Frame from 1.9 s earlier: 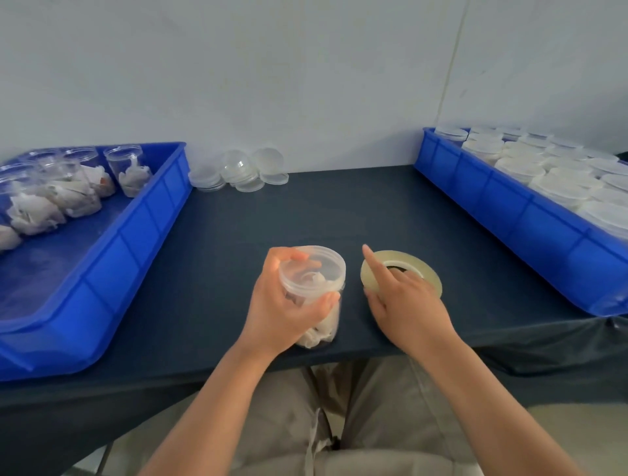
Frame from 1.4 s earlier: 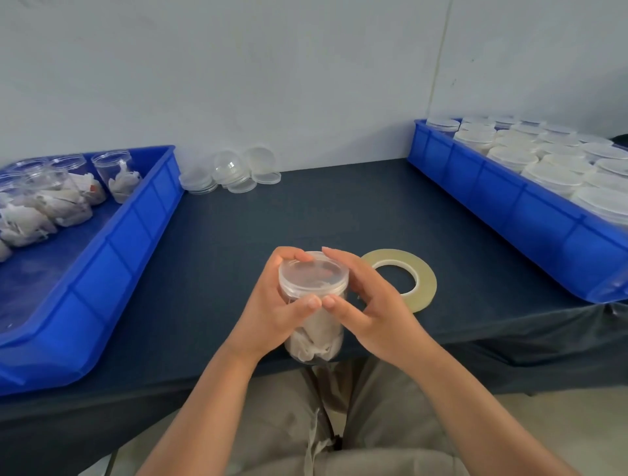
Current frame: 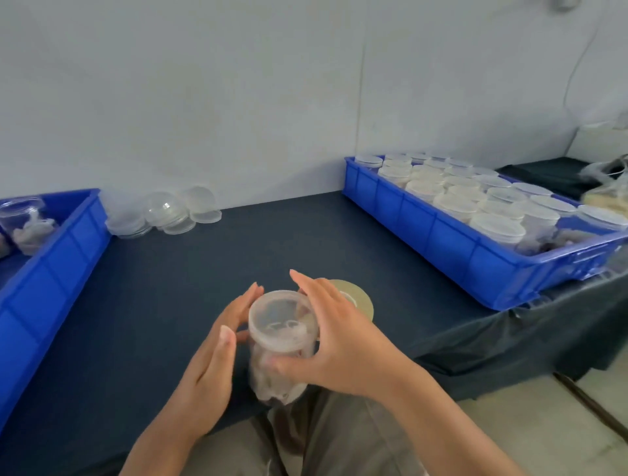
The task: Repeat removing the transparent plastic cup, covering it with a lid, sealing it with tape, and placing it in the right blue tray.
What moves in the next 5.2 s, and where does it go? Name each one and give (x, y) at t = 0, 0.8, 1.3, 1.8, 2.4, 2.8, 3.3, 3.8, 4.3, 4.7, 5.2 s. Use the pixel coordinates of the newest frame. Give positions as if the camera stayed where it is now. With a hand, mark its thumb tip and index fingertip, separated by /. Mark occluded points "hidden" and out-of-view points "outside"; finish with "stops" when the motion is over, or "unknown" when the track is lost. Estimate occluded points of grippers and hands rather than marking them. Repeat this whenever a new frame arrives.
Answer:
clear lidded cup with sachets: (281, 345) (565, 205) (539, 230) (545, 238) hidden hidden hidden hidden hidden hidden hidden
clear plastic cup with sachets: (28, 226) (28, 226) (28, 226) (28, 226) (28, 226) (28, 226) (28, 226) (32, 219) (48, 218) (89, 155) (246, 293)
left hand: (226, 322)/(247, 289) (197, 316)/(229, 310) (208, 318)/(230, 312) (232, 318)/(243, 319) (221, 316)/(204, 356) (136, 250)/(135, 274) (30, 231)/(17, 221) (53, 224)/(43, 218) (50, 222)/(33, 230) (104, 154)/(71, 150) (254, 315)/(240, 307)
right hand: (267, 363)/(289, 269) (546, 194)/(591, 173) (515, 240)/(542, 207) (518, 177)/(522, 143) (243, 340)/(266, 356) (235, 344)/(266, 356) (240, 359)/(263, 356) (235, 344)/(264, 351) (234, 342)/(265, 341) (231, 341)/(262, 345) (229, 327)/(264, 268)

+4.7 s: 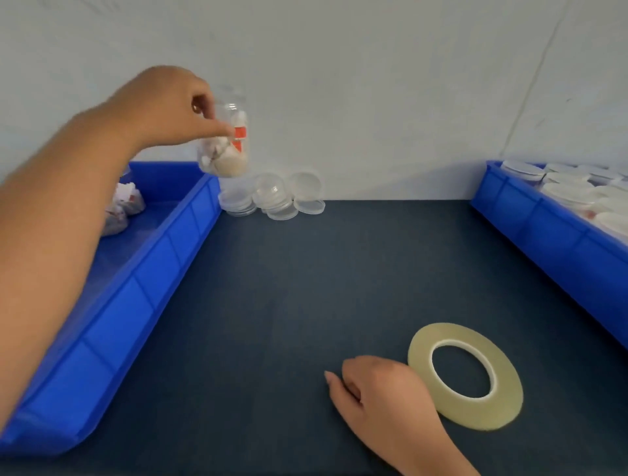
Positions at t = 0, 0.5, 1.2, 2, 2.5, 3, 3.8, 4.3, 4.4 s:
clear plastic cup with sachets: (224, 135) (373, 349) (379, 329) (373, 352) (372, 374) (391, 379) (383, 396) (377, 409) (376, 405)
round translucent plastic lid: (310, 206) (310, 206) (310, 206) (277, 315) (317, 284) (378, 320) (366, 339) (362, 344) (360, 351)
left hand: (235, 133)/(206, 126) (372, 367)/(354, 349) (297, 230)/(299, 226) (270, 291)/(288, 281) (325, 296)/(314, 251) (430, 368)/(397, 290) (387, 380)/(372, 278) (390, 368)/(378, 281) (405, 376)/(357, 279)
right hand: (329, 378)/(368, 399) (334, 365)/(383, 298) (329, 373)/(386, 302) (330, 368)/(380, 304) (330, 382)/(374, 321) (331, 375)/(357, 322) (323, 390)/(357, 327) (321, 398)/(352, 337) (317, 397)/(345, 326)

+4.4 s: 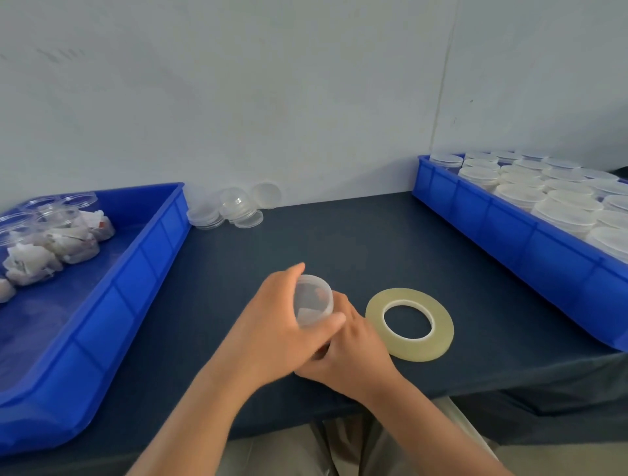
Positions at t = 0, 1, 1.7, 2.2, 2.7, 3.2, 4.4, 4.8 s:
yellowish tape roll: (409, 324) (406, 328) (384, 322) (383, 323) (373, 322) (381, 330) (392, 339) (385, 323)
clear plastic cup with sachets: (310, 319) (309, 317) (309, 317) (309, 317) (309, 317) (323, 344) (324, 347) (317, 359)
round translucent plastic lid: (306, 298) (306, 290) (306, 290) (306, 290) (306, 290) (326, 299) (331, 302) (326, 310)
left hand: (345, 316)/(306, 254) (343, 327)/(326, 263) (353, 314)/(353, 313) (376, 335)/(353, 328) (313, 331)/(306, 301) (327, 309)/(301, 261) (340, 319)/(326, 280) (325, 314)/(303, 258)
right hand: (285, 354)/(303, 296) (379, 356)/(404, 350) (369, 359)/(392, 351) (378, 346)/(358, 299) (374, 334)/(360, 338) (374, 327)/(372, 342) (371, 338)/(356, 320) (377, 325)/(366, 293)

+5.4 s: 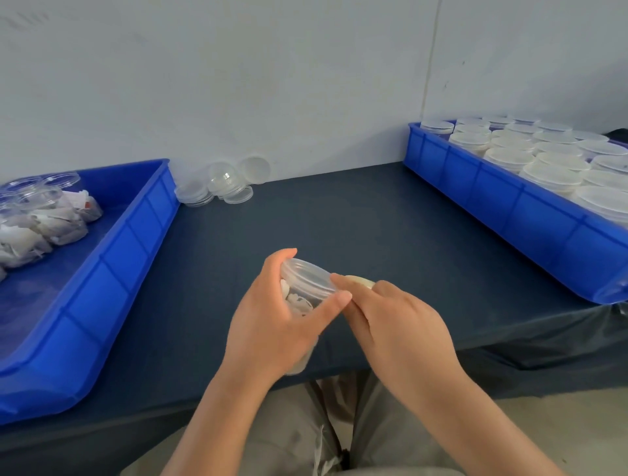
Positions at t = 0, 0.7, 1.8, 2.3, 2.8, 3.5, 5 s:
yellowish tape roll: (366, 289) (361, 295) (365, 297) (360, 305) (360, 302) (348, 314) (364, 292)
clear plastic cup with sachets: (300, 317) (292, 318) (291, 320) (298, 316) (289, 321) (296, 307) (287, 317)
round translucent plastic lid: (310, 279) (302, 278) (299, 281) (307, 282) (295, 282) (304, 279) (292, 279)
left hand: (334, 290)/(301, 246) (297, 275)/(298, 275) (287, 274)/(292, 262) (325, 295)/(292, 248) (293, 285)/(285, 255) (332, 299)/(283, 238) (296, 282)/(273, 235)
right hand: (344, 297)/(331, 269) (347, 302)/(336, 264) (346, 308)/(337, 259) (332, 310)/(326, 271) (344, 309)/(335, 265) (331, 307)/(321, 272) (335, 313)/(345, 288)

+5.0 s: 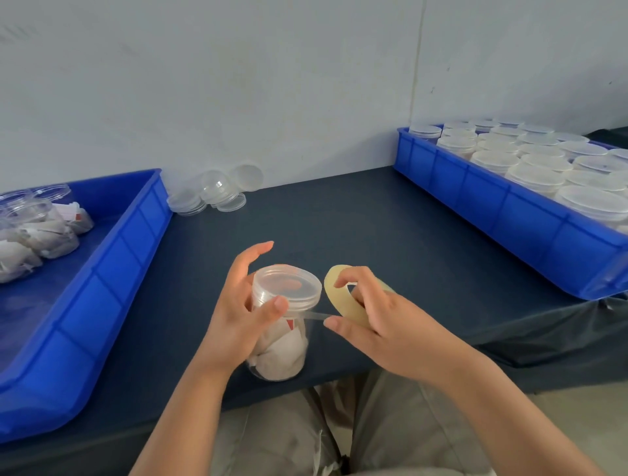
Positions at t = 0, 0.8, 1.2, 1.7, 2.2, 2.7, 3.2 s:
yellowish tape roll: (357, 296) (357, 303) (387, 301) (367, 274) (387, 263) (382, 290) (381, 291)
clear plastic cup with sachets: (282, 324) (291, 332) (297, 333) (279, 311) (283, 322) (287, 315) (285, 315)
round translucent plastic lid: (286, 286) (293, 288) (299, 288) (278, 275) (280, 289) stops
left hand: (290, 289)/(266, 243) (326, 309)/(291, 277) (337, 311)/(295, 277) (314, 292)/(274, 262) (308, 307)/(277, 276) (306, 305)/(276, 275) (292, 291)/(276, 268)
right hand: (330, 318)/(339, 293) (339, 310)/(329, 322) (342, 302)/(333, 310) (321, 274)/(322, 282) (361, 265)/(350, 263) (336, 306)/(340, 282) (295, 307)/(298, 275)

